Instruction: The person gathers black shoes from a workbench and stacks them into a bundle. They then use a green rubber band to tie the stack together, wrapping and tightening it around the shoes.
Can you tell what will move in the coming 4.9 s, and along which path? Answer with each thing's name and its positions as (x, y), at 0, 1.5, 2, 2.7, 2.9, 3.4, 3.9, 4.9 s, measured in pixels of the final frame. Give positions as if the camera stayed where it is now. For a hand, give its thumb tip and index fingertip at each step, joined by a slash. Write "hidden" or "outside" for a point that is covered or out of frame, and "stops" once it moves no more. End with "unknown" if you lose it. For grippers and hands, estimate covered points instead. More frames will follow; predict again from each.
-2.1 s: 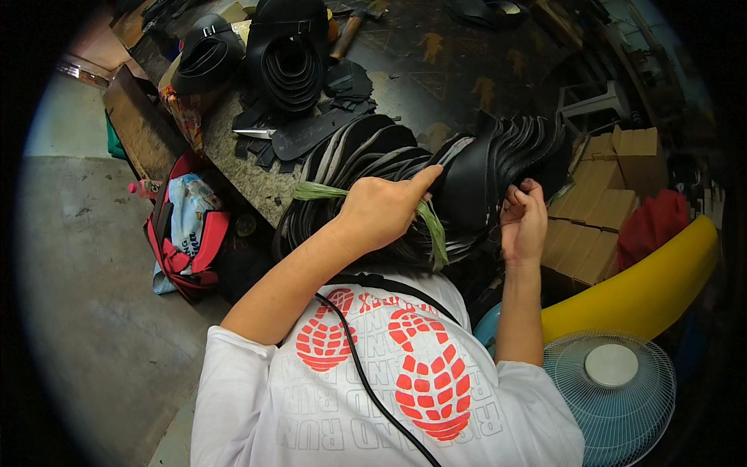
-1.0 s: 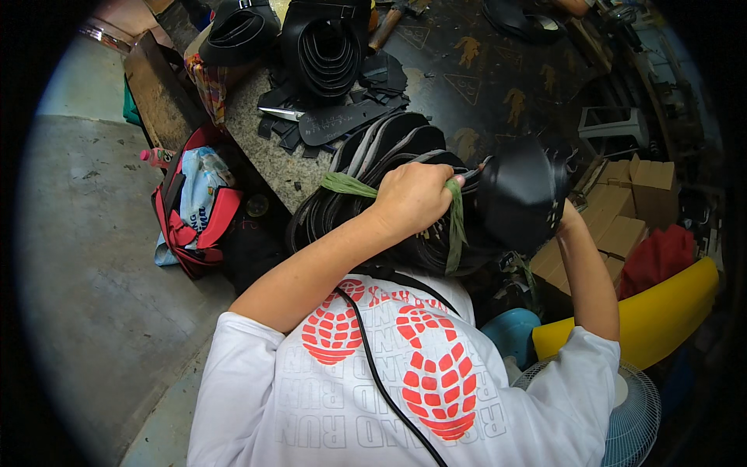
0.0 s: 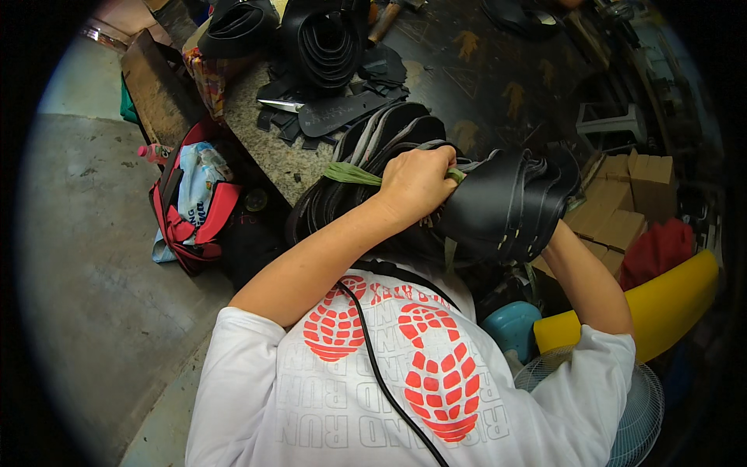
green plastic tie band: (364, 177) (368, 177) (375, 179) (377, 176) (371, 177) (380, 180) (375, 183) (376, 187)
large bundle of black shoe uppers: (373, 181) (387, 178) (390, 177) (391, 175) (389, 175) (390, 176) (387, 178) (385, 183)
nested stack of black shoe uppers: (511, 204) (533, 196) (532, 204) (532, 207) (526, 206) (535, 208) (535, 225) (520, 231)
left hand: (457, 177)/(446, 166) (479, 216)/(469, 181) (484, 225)/(477, 186) (481, 213)/(464, 193) (476, 217)/(462, 193) (474, 219)/(469, 180) (462, 217)/(459, 197) (463, 203)/(476, 180)
right hand: (480, 186)/(457, 190) (533, 180)/(511, 182) (528, 209)/(511, 199) (525, 208)/(508, 200) (519, 211)/(500, 205) (511, 209)/(506, 212) (509, 235)/(498, 216) (473, 203)/(463, 202)

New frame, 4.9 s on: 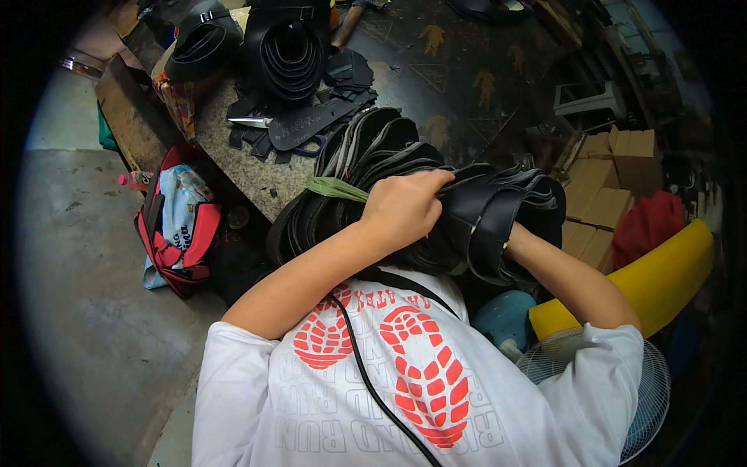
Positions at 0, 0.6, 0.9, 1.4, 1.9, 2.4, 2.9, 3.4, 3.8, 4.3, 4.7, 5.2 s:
green plastic tie band: (350, 191) (360, 185) (361, 185) (363, 186) (475, 177) (502, 184) (509, 207) (481, 198) (478, 191) (480, 164) (478, 173) (351, 175)
large bundle of black shoe uppers: (360, 187) (360, 185) (363, 184) (363, 183) (361, 182) (366, 183) (361, 183) (349, 182) stops
nested stack of black shoe uppers: (502, 219) (524, 212) (533, 214) (528, 210) (507, 194) (504, 202) (511, 200) (491, 203) (491, 194) (477, 163) (475, 162) (479, 127)
nested stack of black buckled shoe uppers: (287, 49) (287, 49) (287, 49) (287, 49) (287, 49) (287, 49) (287, 49) (287, 49) (287, 49) (287, 49) (287, 49) (291, 21)
left hand: (439, 198)/(451, 173) (469, 226)/(453, 211) (471, 231)/(449, 218) (470, 218)/(478, 193) (474, 189)/(458, 192) (477, 207)/(464, 199) (467, 209)/(459, 202) (461, 206)/(450, 200) (460, 209)/(446, 207) (452, 191)/(437, 190) (449, 196)/(432, 194) (449, 195)/(442, 186)
right hand: (452, 196)/(442, 196) (476, 221)/(478, 216) (493, 231)/(504, 221) (473, 211)/(484, 201) (496, 191)/(501, 178) (551, 169)/(537, 176) (631, 187)/(639, 103) (517, 188)/(535, 158) (522, 166)/(501, 168) (519, 128)/(519, 92) (357, 39)/(349, 35) (280, 92)/(294, 56)

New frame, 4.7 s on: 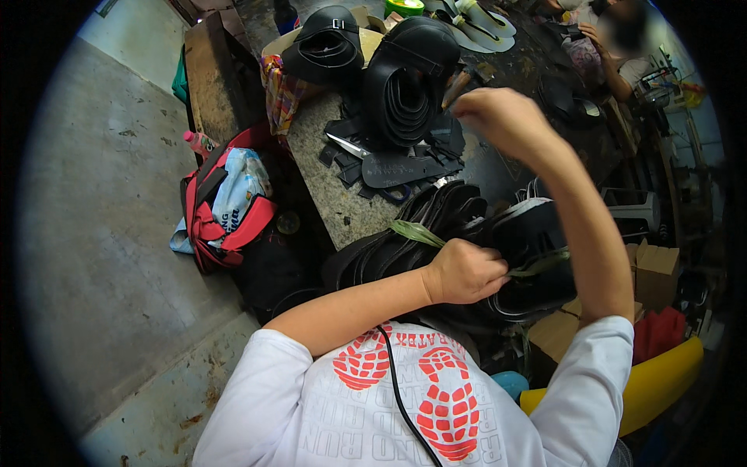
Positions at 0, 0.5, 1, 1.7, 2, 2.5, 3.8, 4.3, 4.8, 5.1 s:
green plastic tie band: (531, 269) (425, 236) (524, 272) stops
nested stack of black shoe uppers: (531, 259) (544, 231) (528, 257) (525, 267) (524, 266) (522, 264) stops
nested stack of black buckled shoe uppers: (409, 82) (413, 70) (526, 68) (504, 123) (504, 122) (502, 123) (439, 112) (441, 122) (443, 123) (448, 128)
right hand: (471, 118)/(465, 110) (381, 132)/(403, 103) (510, 127)/(521, 101) (511, 165)/(518, 151) (516, 164)/(525, 153) (513, 165)/(523, 151) (485, 143)/(482, 120) (490, 150)/(482, 130) (475, 172)/(465, 148) (476, 167)/(467, 144)

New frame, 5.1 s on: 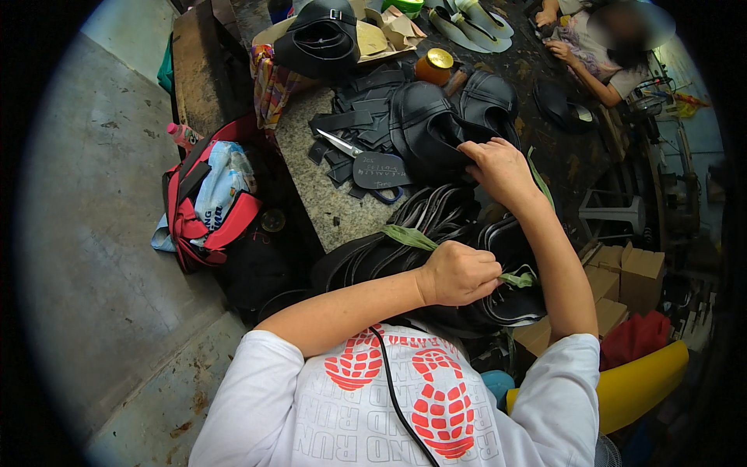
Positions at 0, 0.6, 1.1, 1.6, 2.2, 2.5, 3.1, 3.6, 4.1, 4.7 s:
nested stack of black buckled shoe uppers: (444, 128) (452, 132) (452, 131) (455, 131) (460, 130) (460, 129) (462, 128) (458, 128) (461, 132) (429, 132)
right hand: (471, 169)/(462, 146) (485, 190)/(475, 164) (478, 195)/(465, 172) (476, 184)/(469, 168) (496, 164)/(506, 145) (513, 150)/(519, 142) (503, 166)/(503, 152) (498, 166)/(502, 147) (513, 152)/(517, 141) (485, 188)/(476, 171)

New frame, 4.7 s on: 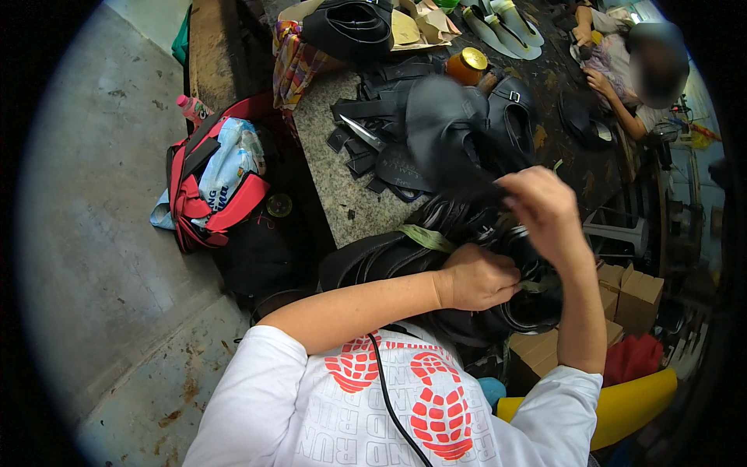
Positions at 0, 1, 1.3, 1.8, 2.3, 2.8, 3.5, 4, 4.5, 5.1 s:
green plastic tie band: (531, 286) (550, 281) (538, 288) (541, 282) (541, 281) (543, 284) (538, 279) (540, 281) (538, 294) (534, 342)
large bundle of black shoe uppers: (427, 248) (427, 252) (423, 250) (428, 247) (429, 245) (429, 244) (426, 244) (428, 246) (429, 248) (434, 266)
nested stack of black shoe uppers: (531, 280) (538, 267) (531, 287) (542, 272) (538, 272) (537, 272) (530, 268) (540, 271) (540, 282) (538, 325)
nested stack of black buckled shoe uppers: (465, 134) (428, 127) (416, 147) (482, 118) (478, 133) (480, 134) (478, 134) (487, 128) (495, 129) (481, 153)
left hand: (515, 290)/(503, 284) (518, 293)/(510, 286) (516, 294)/(507, 288) (513, 292)/(504, 287) (511, 291)/(500, 285) (511, 293)/(500, 287) (512, 290)/(499, 283) (513, 290)/(501, 283) (508, 301)/(499, 294) (493, 350)/(487, 344)
right hand: (512, 199)/(507, 181) (533, 186)/(528, 153) (483, 202)/(469, 178) (538, 161)/(542, 124) (528, 154)/(527, 135) (549, 140)/(553, 134) (523, 163)/(522, 143) (554, 183)/(546, 156) (542, 165)/(544, 139) (522, 229)/(513, 180)

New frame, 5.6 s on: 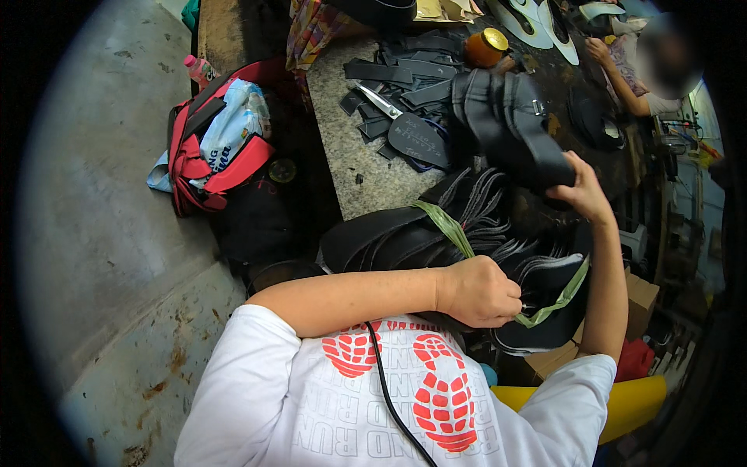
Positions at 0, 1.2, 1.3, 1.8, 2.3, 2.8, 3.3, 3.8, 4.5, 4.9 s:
green plastic tie band: (542, 314) (433, 201) (433, 201) (428, 200) (426, 202) (539, 199) (562, 182) (555, 159) (540, 162) (543, 176)
large bundle of black shoe uppers: (437, 233) (444, 249) (444, 248) (444, 242) (443, 237) (455, 240) (452, 240) (449, 241) (442, 237) (438, 241)
nested stack of black shoe uppers: (544, 301) (507, 288) (507, 288) (472, 299) (501, 281) (531, 261) (514, 263) (505, 266) (494, 270) (490, 285)
nested stack of black buckled shoe uppers: (508, 126) (575, 233) (590, 233) (545, 227) (550, 217) (627, 248) (571, 227) (574, 226) (566, 224) (568, 243)
left hand: (504, 316)/(498, 309) (521, 225)/(522, 217) (519, 226)/(517, 225) (500, 203)/(511, 211) (498, 208)/(511, 213) (520, 227)/(507, 229) (540, 212)/(532, 213) (529, 228)/(534, 220) (524, 209)/(526, 205) (527, 221)/(537, 216)
right hand: (551, 194)/(546, 160) (584, 309)/(595, 264) (617, 311)/(623, 260) (567, 301)/(553, 267) (521, 336)/(530, 293) (607, 304)/(628, 263) (570, 258)/(564, 222) (575, 266)/(566, 214) (548, 249)/(568, 216) (561, 262)/(581, 231)

